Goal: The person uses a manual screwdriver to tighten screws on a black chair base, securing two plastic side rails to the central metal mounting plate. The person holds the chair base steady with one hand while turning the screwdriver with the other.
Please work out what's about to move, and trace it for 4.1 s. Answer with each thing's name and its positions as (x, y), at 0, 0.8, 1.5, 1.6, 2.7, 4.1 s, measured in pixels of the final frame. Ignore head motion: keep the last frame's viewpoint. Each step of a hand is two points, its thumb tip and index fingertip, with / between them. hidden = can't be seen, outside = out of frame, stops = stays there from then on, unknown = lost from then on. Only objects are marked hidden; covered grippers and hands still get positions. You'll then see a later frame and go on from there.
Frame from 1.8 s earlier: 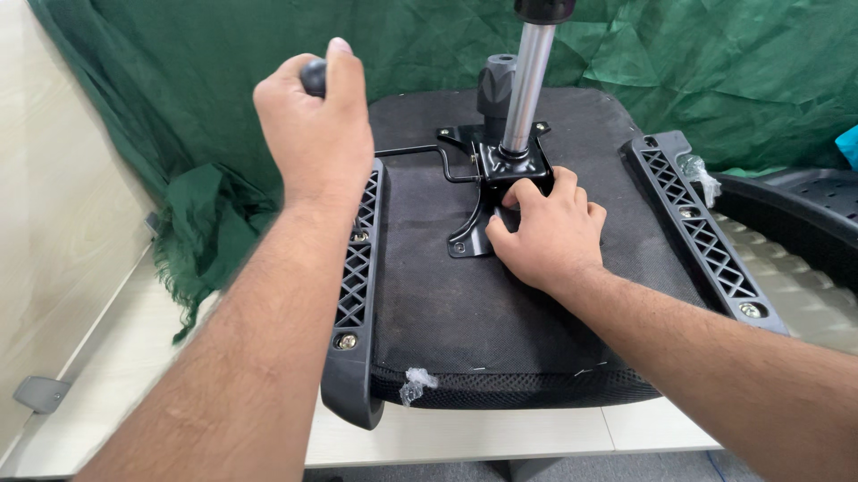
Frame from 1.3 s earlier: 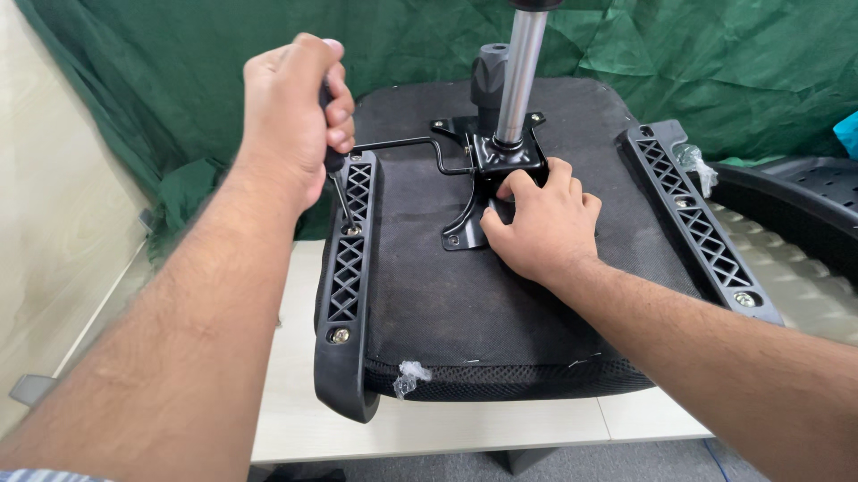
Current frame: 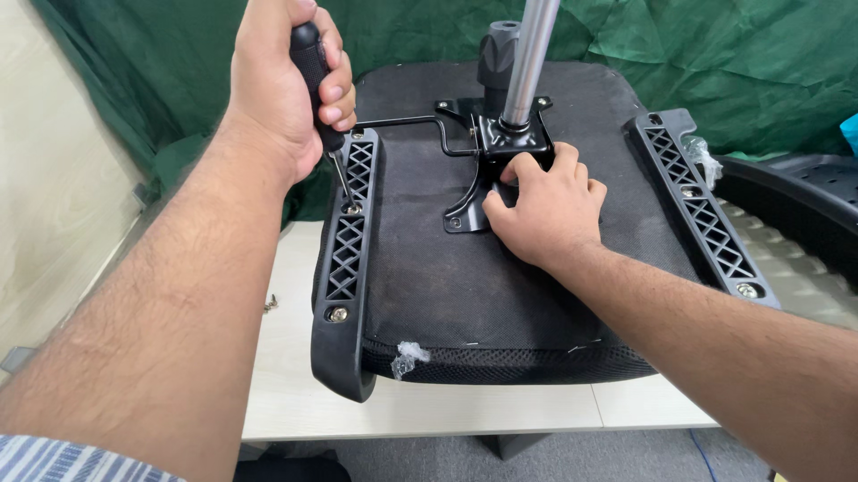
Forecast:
black-handled screwdriver: (326, 120) (314, 122) (306, 125) (307, 129) (320, 118) (309, 129)
left hand: outside/(317, 54) outside/(303, 64) (253, 5)/(280, 57) (258, 6)/(286, 59) outside/(313, 67) outside/(290, 63)

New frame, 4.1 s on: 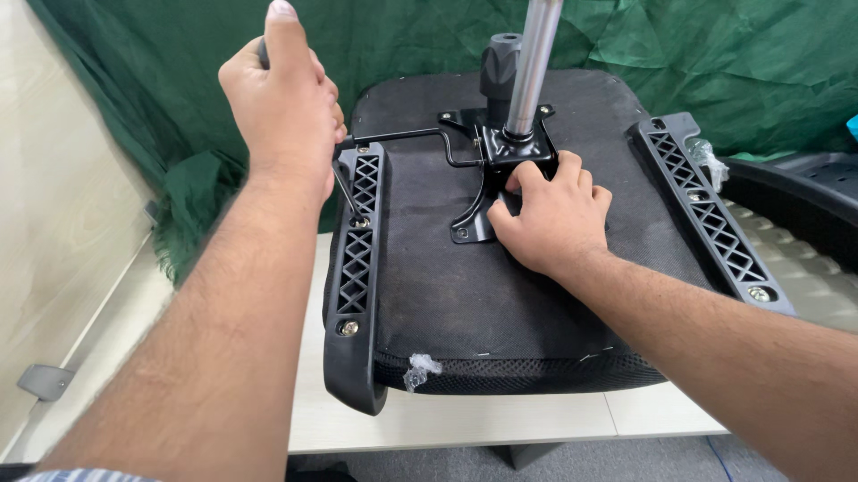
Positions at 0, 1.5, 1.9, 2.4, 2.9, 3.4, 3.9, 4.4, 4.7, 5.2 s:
black-handled screwdriver: (322, 145) (335, 149) (329, 149) (337, 147) (330, 141) (345, 140) (335, 146) (330, 140) stops
left hand: (283, 11)/(304, 83) (307, 19)/(323, 83) (296, 22)/(315, 83) (312, 18)/(327, 84) (313, 15)/(320, 90) (353, 24)/(352, 88) (323, 30)/(333, 86) (324, 10)/(325, 89) (321, 2)/(323, 82) (314, 18)/(323, 65)

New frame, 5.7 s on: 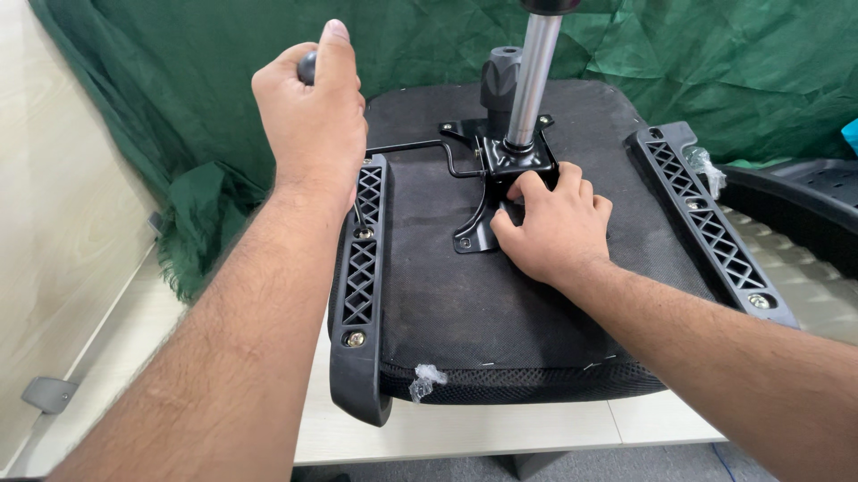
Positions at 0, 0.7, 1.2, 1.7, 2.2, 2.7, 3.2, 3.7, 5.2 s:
left hand: (332, 30)/(340, 92) (362, 69)/(365, 75) (354, 51)/(343, 86) (298, 25)/(340, 89) (328, 32)/(339, 94) (329, 31)/(351, 69) (306, 40)/(324, 93) (348, 45)/(349, 97) (329, 52)/(324, 94)

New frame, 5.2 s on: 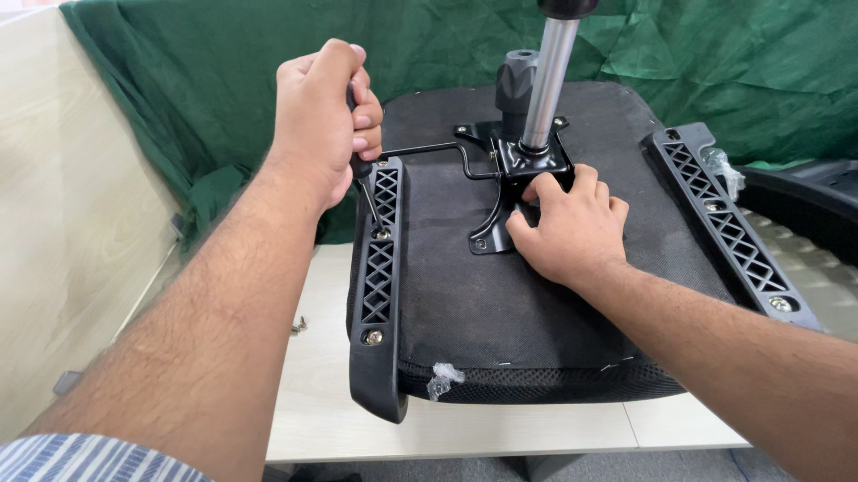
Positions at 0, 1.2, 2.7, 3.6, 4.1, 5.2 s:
black-handled screwdriver: (359, 158) (361, 151) (353, 146) (353, 146) (350, 140) (339, 146)
left hand: (355, 52)/(350, 93) (353, 45)/(358, 98) (341, 37)/(341, 87) (353, 37)/(341, 77) (354, 26)/(346, 75) (313, 9)/(321, 80)

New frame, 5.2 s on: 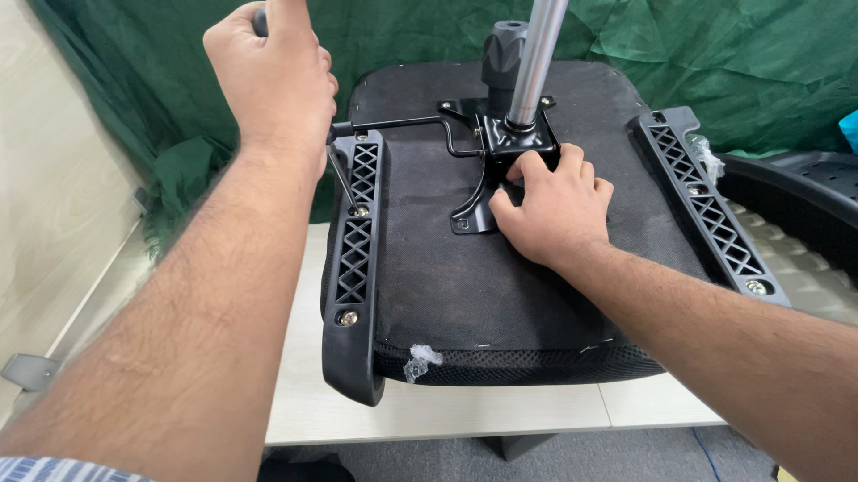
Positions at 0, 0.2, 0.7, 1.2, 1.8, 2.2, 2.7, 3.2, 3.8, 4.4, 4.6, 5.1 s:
black-handled screwdriver: (316, 123) (318, 120) (338, 128) (329, 126) (330, 124) (334, 119) (352, 120) (333, 112) (329, 121) (334, 114) (336, 121) (331, 130)
left hand: outside/(296, 51) outside/(310, 45) outside/(334, 54) (315, 21)/(323, 55) (316, 8)/(320, 48) outside/(324, 56) (365, 3)/(369, 51) outside/(314, 67) (308, 2)/(318, 59) outside/(325, 66) outside/(332, 40) (321, 9)/(324, 56)

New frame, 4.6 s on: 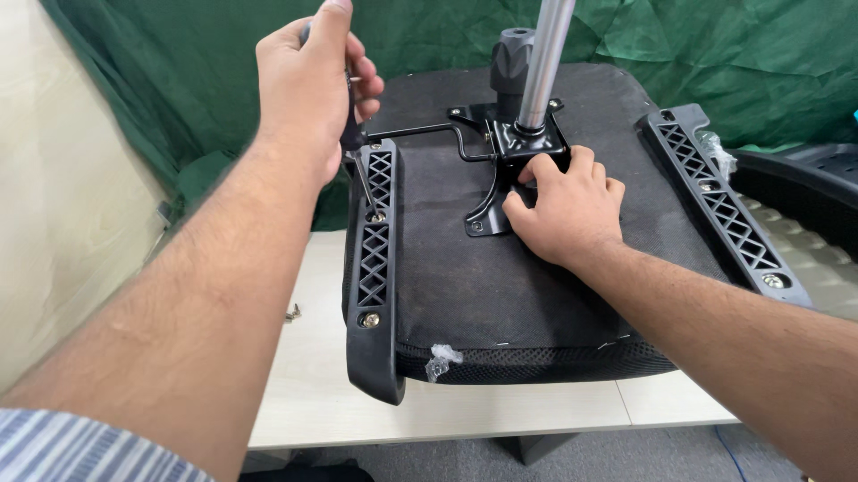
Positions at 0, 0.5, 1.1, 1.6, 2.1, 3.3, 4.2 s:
left hand: outside/(345, 50) (334, 20)/(337, 65) (349, 8)/(358, 68) outside/(347, 71) (371, 24)/(379, 63) (400, 12)/(396, 66) (360, 11)/(354, 60)

